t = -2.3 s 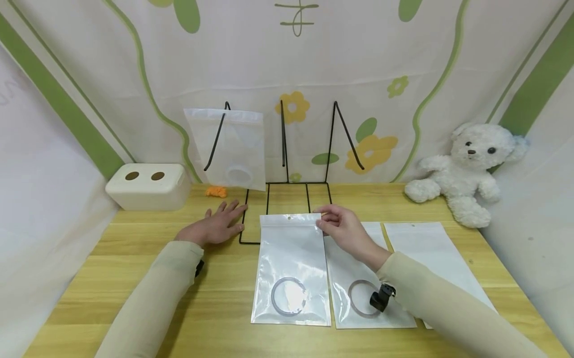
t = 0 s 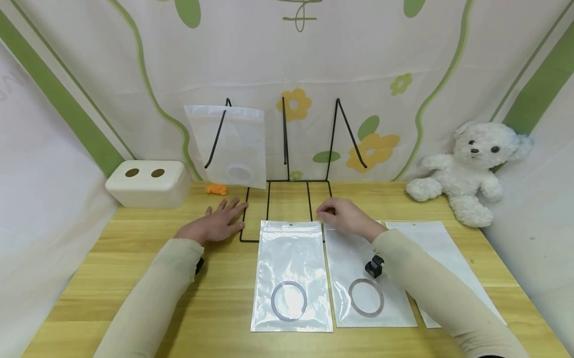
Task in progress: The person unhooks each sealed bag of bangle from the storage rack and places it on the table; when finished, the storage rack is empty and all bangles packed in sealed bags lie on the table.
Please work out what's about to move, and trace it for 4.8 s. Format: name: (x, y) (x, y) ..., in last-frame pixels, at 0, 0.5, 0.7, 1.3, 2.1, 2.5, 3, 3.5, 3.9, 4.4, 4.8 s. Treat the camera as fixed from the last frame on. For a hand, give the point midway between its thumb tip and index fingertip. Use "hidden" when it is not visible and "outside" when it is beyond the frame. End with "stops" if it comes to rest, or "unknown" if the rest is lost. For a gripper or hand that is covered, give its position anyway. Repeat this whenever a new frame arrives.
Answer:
right hand: (319, 216) (334, 197) stops

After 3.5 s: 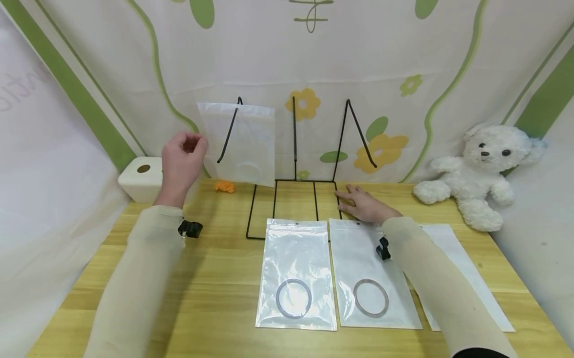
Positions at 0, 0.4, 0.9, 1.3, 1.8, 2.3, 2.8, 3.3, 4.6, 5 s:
sealed bag with pale green bangle: (239, 144) (239, 144) (241, 143) (241, 143) (239, 145) (239, 145) (237, 155) (236, 160) (231, 181) (227, 186)
left hand: (203, 138) (198, 119) (201, 118) (200, 119) (199, 117) (199, 120) (192, 125) (189, 133) (180, 151) (176, 156)

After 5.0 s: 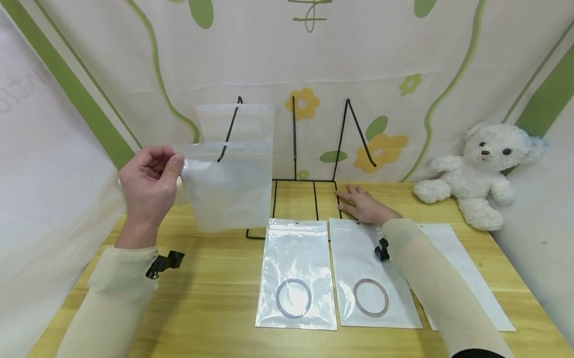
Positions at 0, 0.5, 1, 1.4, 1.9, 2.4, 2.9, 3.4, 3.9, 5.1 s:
sealed bag with pale green bangle: (227, 186) (225, 194) (221, 202) (222, 208) (216, 234) (218, 242) (223, 259) (226, 266) stops
left hand: (175, 156) (171, 165) (165, 171) (167, 180) (170, 200) (180, 200) (197, 213) (203, 222) (203, 225) (196, 173)

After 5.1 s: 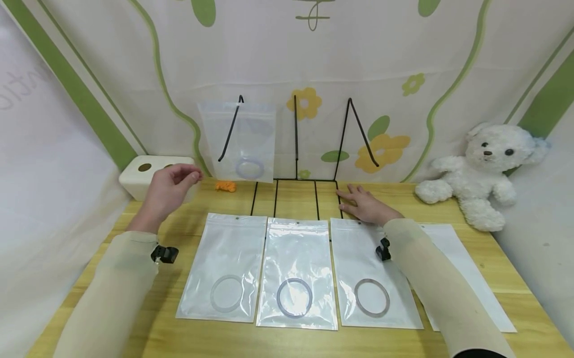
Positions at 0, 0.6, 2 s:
left hand: (197, 172) (195, 128) unknown

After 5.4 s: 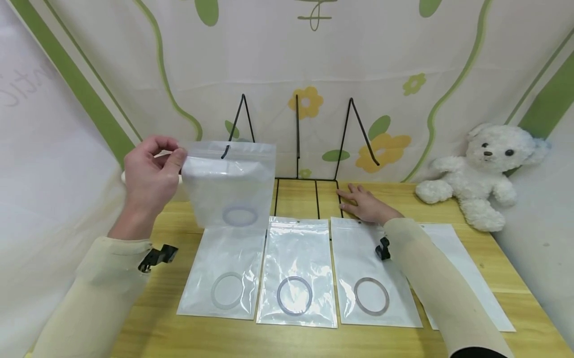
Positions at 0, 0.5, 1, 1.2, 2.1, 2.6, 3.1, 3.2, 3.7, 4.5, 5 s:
sealed bag with lavender bangle: (230, 184) (226, 191) (223, 196) (221, 199) (173, 213) (135, 228) (132, 231) (135, 233) (152, 250) (161, 255) (162, 255)
left hand: (180, 151) (176, 157) (169, 162) (165, 164) (113, 185) (69, 195) (79, 197) (86, 196) (122, 200) (138, 214) (139, 214)

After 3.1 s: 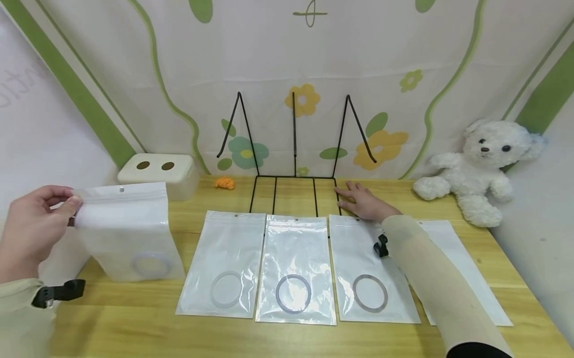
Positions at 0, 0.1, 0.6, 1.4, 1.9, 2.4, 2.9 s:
sealed bag with lavender bangle: (128, 232) (131, 233) (149, 250) (159, 255) stops
left hand: (74, 198) (81, 197) (118, 200) (135, 214) stops

